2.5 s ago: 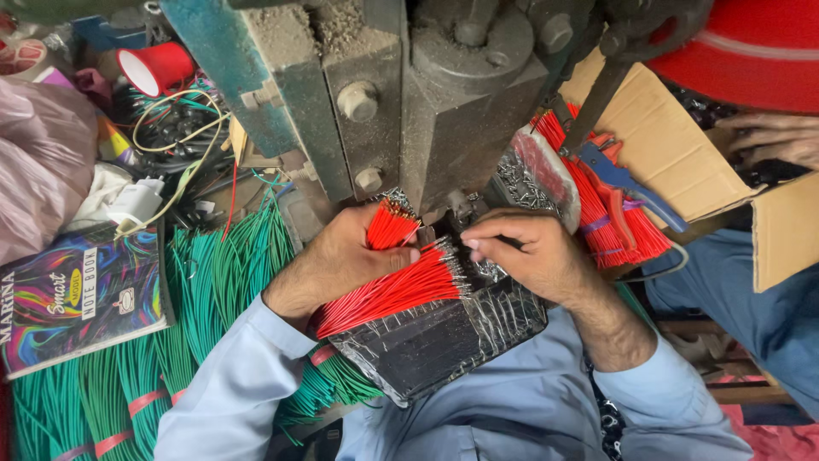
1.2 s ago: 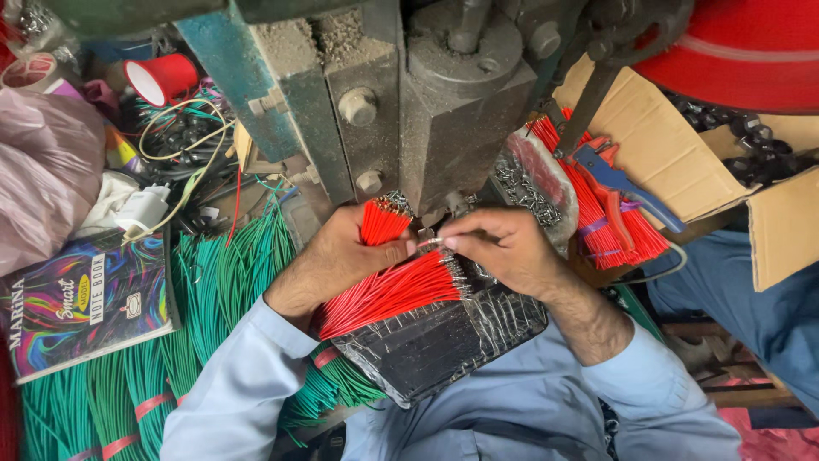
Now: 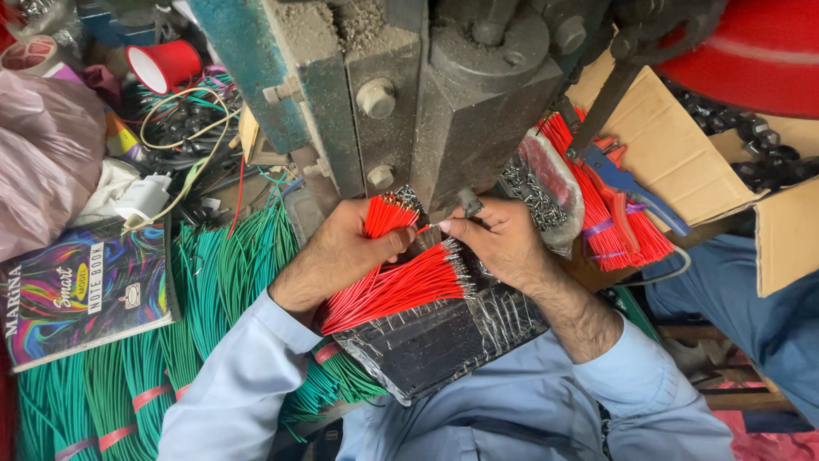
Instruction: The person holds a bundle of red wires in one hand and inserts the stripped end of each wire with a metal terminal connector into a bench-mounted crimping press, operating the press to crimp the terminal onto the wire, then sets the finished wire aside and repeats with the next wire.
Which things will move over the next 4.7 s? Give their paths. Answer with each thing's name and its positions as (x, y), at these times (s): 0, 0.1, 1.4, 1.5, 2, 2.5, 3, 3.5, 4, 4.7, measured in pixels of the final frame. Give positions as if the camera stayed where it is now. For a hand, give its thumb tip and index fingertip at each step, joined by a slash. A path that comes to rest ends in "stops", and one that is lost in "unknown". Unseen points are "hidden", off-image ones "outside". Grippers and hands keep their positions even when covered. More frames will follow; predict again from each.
right hand: (447, 225)/(450, 229) (447, 226)/(450, 228) (456, 228)/(456, 223) (452, 224)/(452, 220) (445, 229)/(442, 226) (484, 270)/(485, 259) (453, 224)/(452, 221) (445, 229)/(443, 226) (490, 270)/(486, 255) (447, 225)/(448, 227)

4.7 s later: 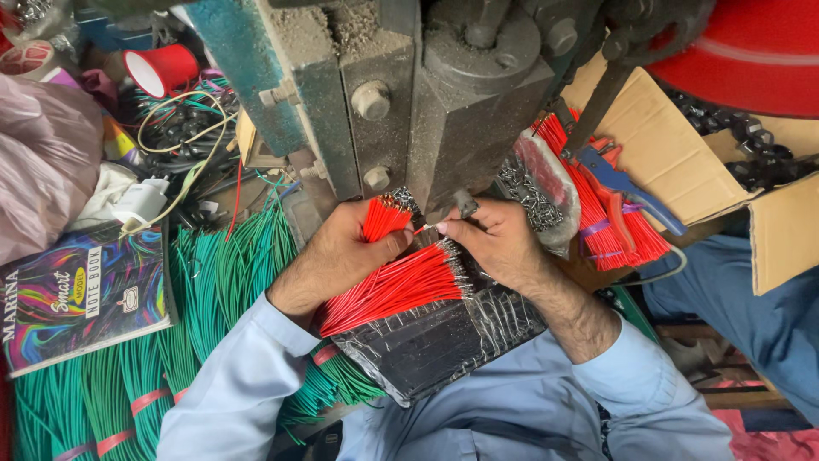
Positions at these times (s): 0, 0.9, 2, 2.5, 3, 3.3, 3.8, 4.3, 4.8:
right hand: (445, 227)/(446, 228) (502, 264)/(500, 253) (450, 223)/(451, 221) (444, 227)/(448, 230) (462, 244)/(453, 235) (485, 264)/(479, 255) (451, 226)/(447, 220) (444, 228)/(445, 225) (505, 265)/(499, 252)

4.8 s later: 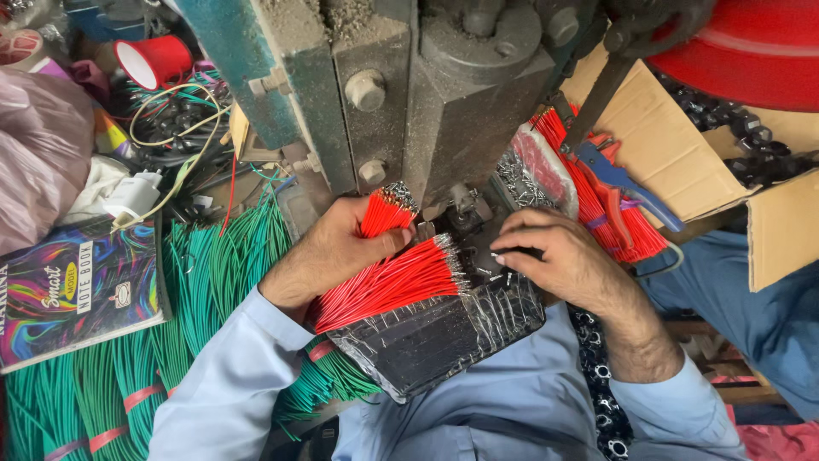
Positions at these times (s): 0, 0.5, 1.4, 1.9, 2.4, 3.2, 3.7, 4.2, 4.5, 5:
right hand: (502, 261)/(496, 248) (449, 225)/(446, 220) (442, 220)/(444, 220) (437, 222)/(440, 222) (483, 273)/(482, 260) (447, 221)/(447, 217) (439, 225)/(444, 223) (457, 244)/(449, 237) (495, 279)/(486, 270) (450, 223)/(448, 217)

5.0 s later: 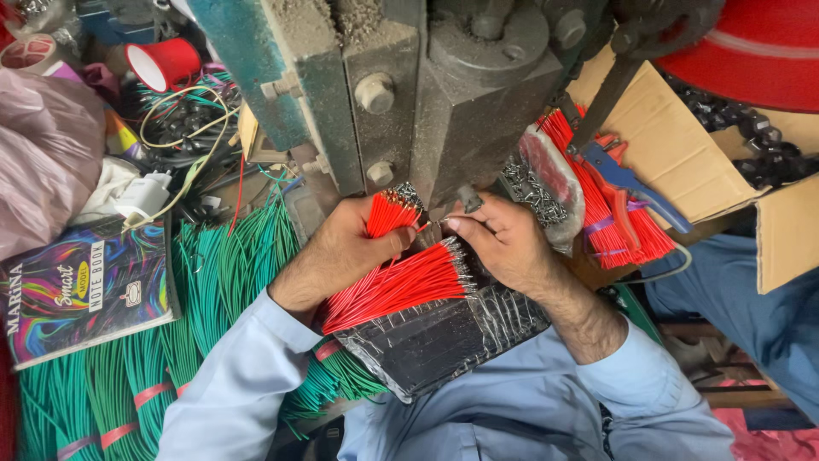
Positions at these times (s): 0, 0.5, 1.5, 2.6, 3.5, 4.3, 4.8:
right hand: (455, 224)/(453, 218) (448, 224)/(447, 224) (491, 235)/(481, 226) (450, 231)/(442, 223) (508, 270)/(509, 253) (449, 224)/(450, 223) (445, 224)/(445, 220)

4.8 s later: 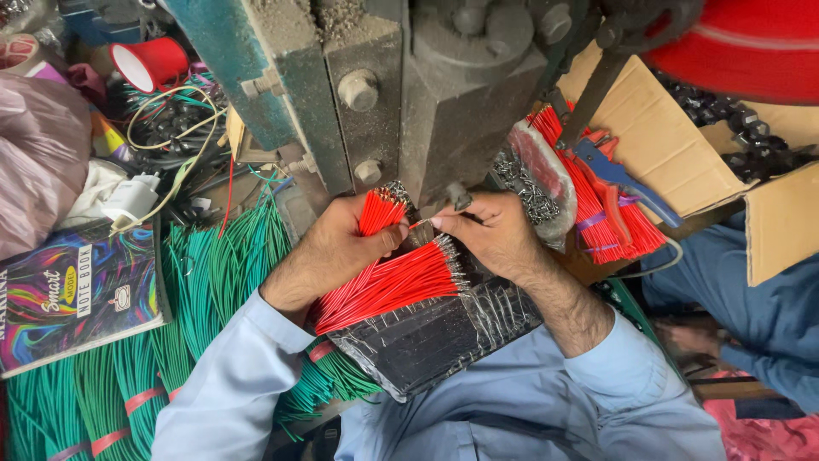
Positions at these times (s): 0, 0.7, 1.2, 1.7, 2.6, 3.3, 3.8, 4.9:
right hand: (439, 222)/(439, 218) (532, 213)/(512, 188) (528, 191)/(522, 181) (498, 248)/(492, 242) (451, 219)/(449, 215) (441, 221)/(440, 217) (479, 246)/(484, 233) (448, 218)/(444, 210)

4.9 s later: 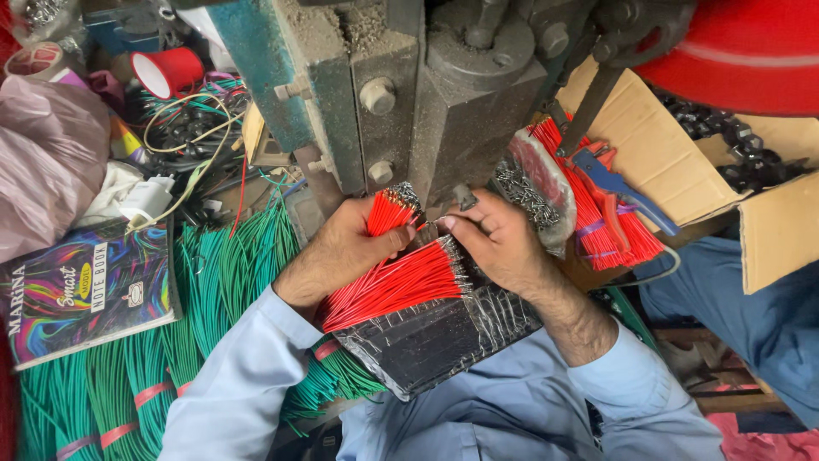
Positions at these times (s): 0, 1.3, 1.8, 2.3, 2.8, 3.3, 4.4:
left hand: (409, 234)/(413, 232) (415, 246)/(415, 236) (414, 243)/(411, 235) (405, 240)/(411, 240) (405, 241)/(407, 238) (416, 253)/(412, 240) (407, 239)/(409, 241)
right hand: (451, 224)/(446, 216) (459, 238)/(451, 229) (480, 240)/(476, 238) (440, 230)/(445, 232) (440, 230)/(438, 228) (469, 245)/(459, 238) (443, 228)/(446, 228)

